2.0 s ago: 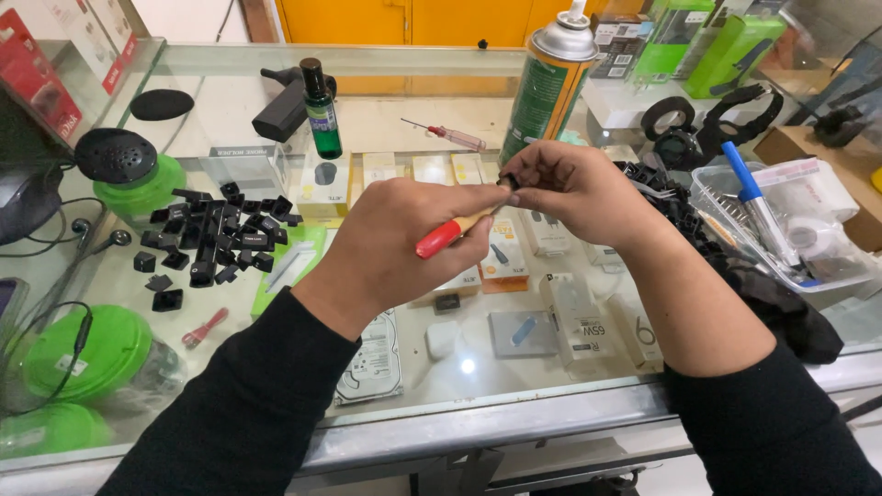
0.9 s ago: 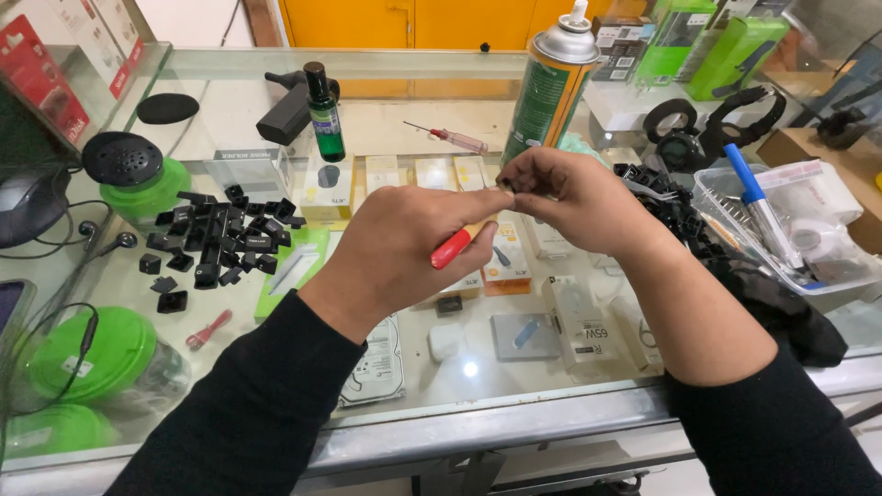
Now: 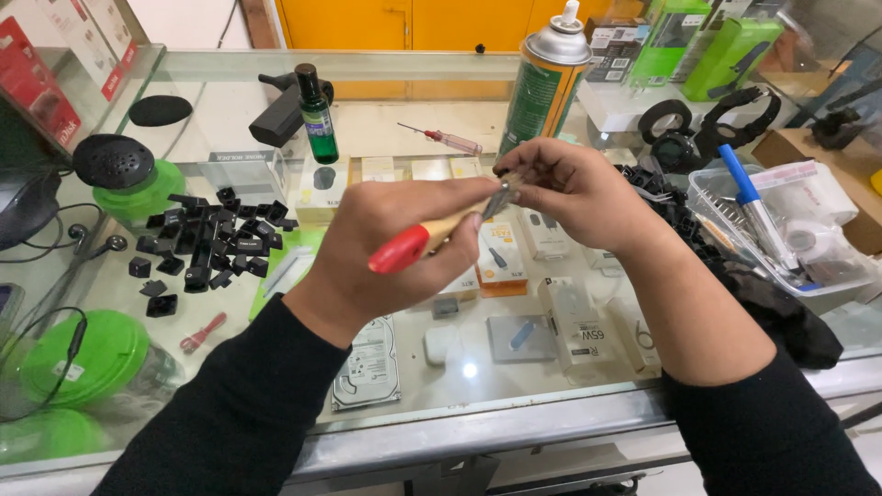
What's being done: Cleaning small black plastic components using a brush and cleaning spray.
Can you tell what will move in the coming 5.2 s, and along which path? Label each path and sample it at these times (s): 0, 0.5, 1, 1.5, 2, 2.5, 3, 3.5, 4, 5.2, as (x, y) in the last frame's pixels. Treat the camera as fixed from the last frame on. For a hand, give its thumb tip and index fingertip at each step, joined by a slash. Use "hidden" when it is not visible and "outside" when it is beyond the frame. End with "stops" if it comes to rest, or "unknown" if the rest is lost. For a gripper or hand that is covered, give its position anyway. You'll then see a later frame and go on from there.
wooden paintbrush with red tip: (444, 227) (421, 209) (428, 170) (484, 167) (470, 194) (454, 189) (475, 232) (472, 231) (471, 241) (462, 222)
small black keycap: (507, 179) (506, 182) (531, 169) (218, 233) hidden hidden hidden hidden hidden hidden
small black keycap: hidden hidden hidden hidden hidden hidden (641, 213) (503, 156) (522, 177) hidden
left hand: (468, 217)/(493, 185) (455, 202)/(478, 169) (429, 175)/(448, 135) (518, 219)/(507, 191) (469, 197)/(475, 196) (443, 212)/(462, 189) (476, 230)/(493, 204) (487, 212)/(509, 167) (485, 213)/(509, 171) (464, 185)/(485, 144)
right hand: (511, 193)/(500, 172) (509, 196)/(499, 178) (530, 187)/(523, 162) (244, 236)/(224, 227) (488, 142)/(465, 103) (690, 263)/(675, 254) (648, 230)/(645, 209) (521, 160)/(501, 145) (521, 168)/(503, 156) (532, 212)/(500, 150)

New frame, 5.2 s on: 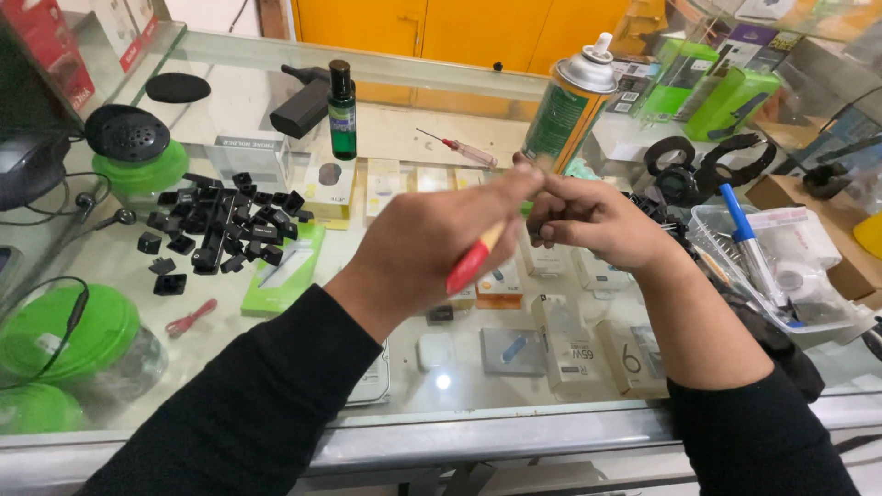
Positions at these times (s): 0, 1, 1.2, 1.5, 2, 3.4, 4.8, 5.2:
wooden paintbrush with red tip: (492, 234) (461, 203) (477, 217) (484, 232) (469, 215) (483, 226) (481, 224) (477, 218)
left hand: (498, 198)/(525, 161) (488, 203)/(505, 162) (498, 214)/(517, 181) (506, 232)/(531, 202) (489, 216)/(515, 189) (498, 224)/(524, 202) (496, 225)/(524, 204) (500, 218)/(524, 193)
right hand: (548, 231)/(522, 167) (543, 195)/(525, 182) (541, 202)/(528, 186) (540, 205)/(538, 184) (545, 198)/(533, 184) (537, 201)/(528, 188) (540, 201)/(535, 193) (543, 197)/(536, 190)

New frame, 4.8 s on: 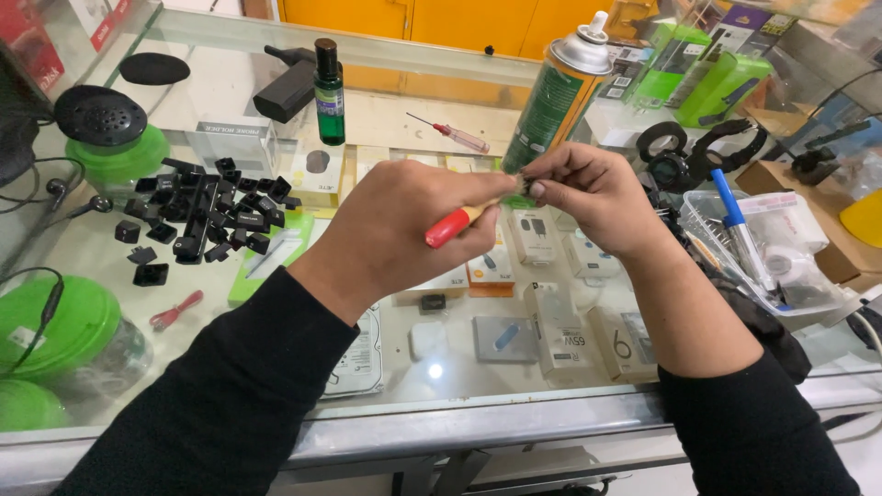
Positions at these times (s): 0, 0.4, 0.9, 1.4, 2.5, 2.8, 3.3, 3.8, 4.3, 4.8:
wooden paintbrush with red tip: (475, 209) (471, 203) (479, 204) (484, 186) (476, 188) (472, 189) (479, 201) (436, 155) (479, 168) (473, 231)
small black keycap: (528, 185) (532, 182) (530, 184) (558, 150) hidden hidden hidden hidden hidden hidden
small black keycap: hidden hidden hidden hidden hidden hidden (678, 248) (503, 163) (537, 156) (511, 179)
left hand: (490, 210)/(519, 188) (495, 202)/(520, 177) (498, 205)/(524, 178) (486, 179)/(497, 163) (471, 191)/(492, 173) (451, 199)/(491, 177) (480, 200)/(507, 171) (462, 147)/(476, 91) (500, 179)/(531, 144) (492, 217)/(516, 182)
right hand: (535, 187)/(529, 179) (537, 183)/(530, 176) (536, 189)/(530, 181) (565, 159)/(566, 143) (666, 234)/(658, 215) (681, 262)/(673, 249) (671, 257)/(676, 237) (508, 178)/(503, 147) (532, 173)/(534, 151) (515, 194)/(501, 164)

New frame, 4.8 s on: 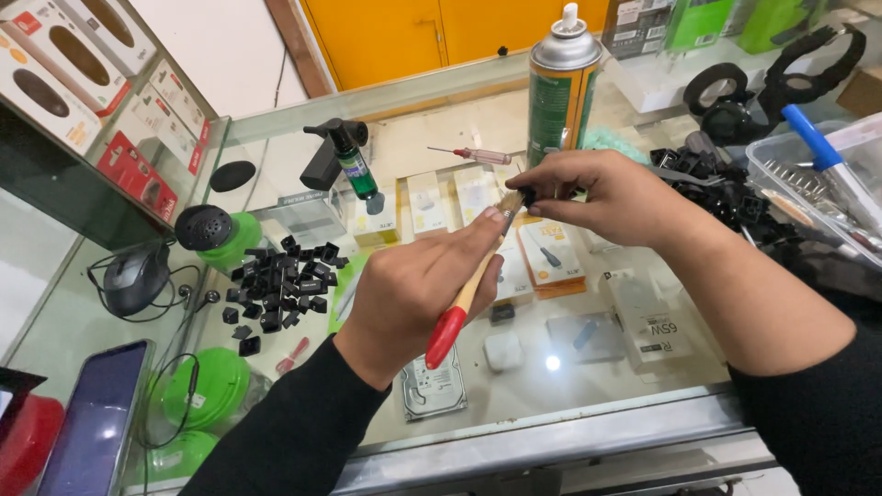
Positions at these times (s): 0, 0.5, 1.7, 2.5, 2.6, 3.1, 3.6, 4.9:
wooden paintbrush with red tip: (475, 273) (476, 278) (446, 265) (445, 267) (449, 268) (457, 277) (445, 269) (439, 253)
small black keycap: (526, 196) (528, 201) (524, 201) (523, 210) (523, 209) (521, 222) stops
left hand: (494, 253)/(502, 220) (495, 257)/(514, 230) (475, 254)/(489, 223) (475, 254)/(487, 222) (478, 257)/(489, 225) (486, 262)/(500, 230) (479, 265)/(494, 233) (477, 263)/(491, 226)
right hand: (534, 210)/(513, 184) (531, 214)/(508, 191) (532, 214)/(510, 192) (528, 225)/(508, 197) (527, 225)/(507, 198) (523, 230)/(502, 208) (524, 231)/(505, 211) (522, 230)/(506, 214)

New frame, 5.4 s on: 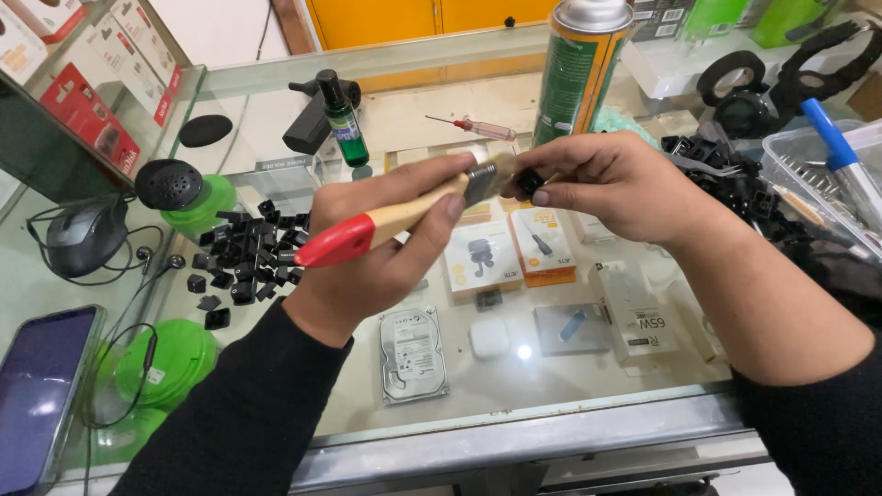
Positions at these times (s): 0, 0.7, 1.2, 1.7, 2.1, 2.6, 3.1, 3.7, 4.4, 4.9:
wooden paintbrush with red tip: (413, 214) (414, 230) (429, 212) (450, 224) (452, 231) (459, 251) (446, 235) (449, 227) (437, 223) (437, 226)
small black keycap: (529, 182) (529, 190) (524, 191) (523, 199) (522, 201) (523, 205) (515, 195) (510, 204) (517, 202) (515, 209)
left hand: (458, 204)/(468, 164) (467, 223)/(479, 193) (474, 208)/(481, 173) (479, 210)/(490, 170) (474, 221)/(489, 200) (491, 231)/(512, 202) (468, 221)/(487, 199) (475, 217)/(492, 195) (468, 214)/(480, 191) (468, 216)/(483, 199)
right hand: (538, 199)/(511, 168) (534, 206)/(508, 183) (530, 209)/(507, 188) (530, 213)/(509, 193) (529, 218)/(505, 199) (527, 216)/(511, 199) (525, 208)/(504, 186) (521, 214)/(501, 197) (524, 214)/(505, 193) (523, 221)/(496, 196)

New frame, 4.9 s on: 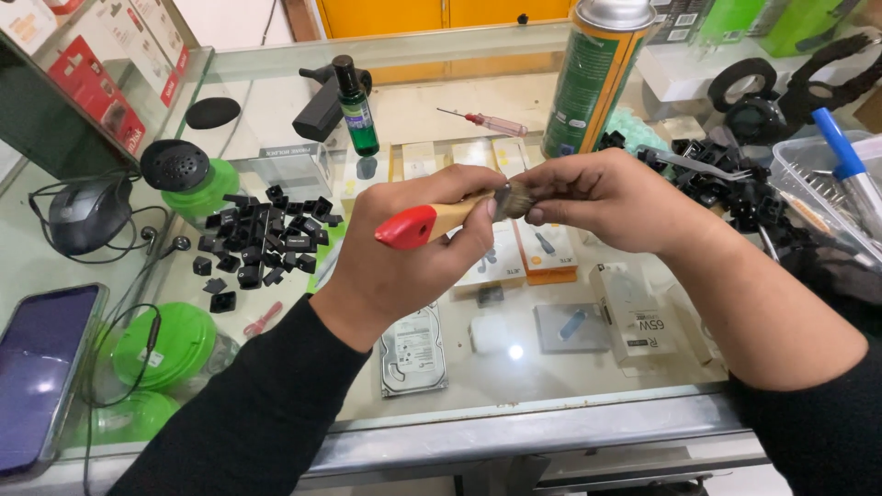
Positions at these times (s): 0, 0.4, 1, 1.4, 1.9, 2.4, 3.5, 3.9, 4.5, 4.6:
wooden paintbrush with red tip: (455, 214) (467, 227) (479, 240) (461, 227) (478, 240) (482, 246) (502, 231) (244, 86) (295, 120) (293, 124)
left hand: (487, 204)/(502, 188) (499, 221)/(516, 203) (505, 229)/(523, 212) (492, 215)/(505, 213) (506, 229)/(528, 211) (519, 230)/(530, 212) (501, 198)/(506, 194) (254, 75)/(254, 42) (324, 90)/(307, 128) (324, 100)/(326, 109)
right hand: (534, 215)/(508, 188) (538, 211)/(526, 208) (539, 205)/(521, 192) (543, 201)/(523, 179) (534, 217)/(528, 198) (542, 211)/(531, 194) (564, 189)/(541, 205) (420, 253)/(416, 248) (731, 184)/(704, 158) (821, 206)/(803, 181)

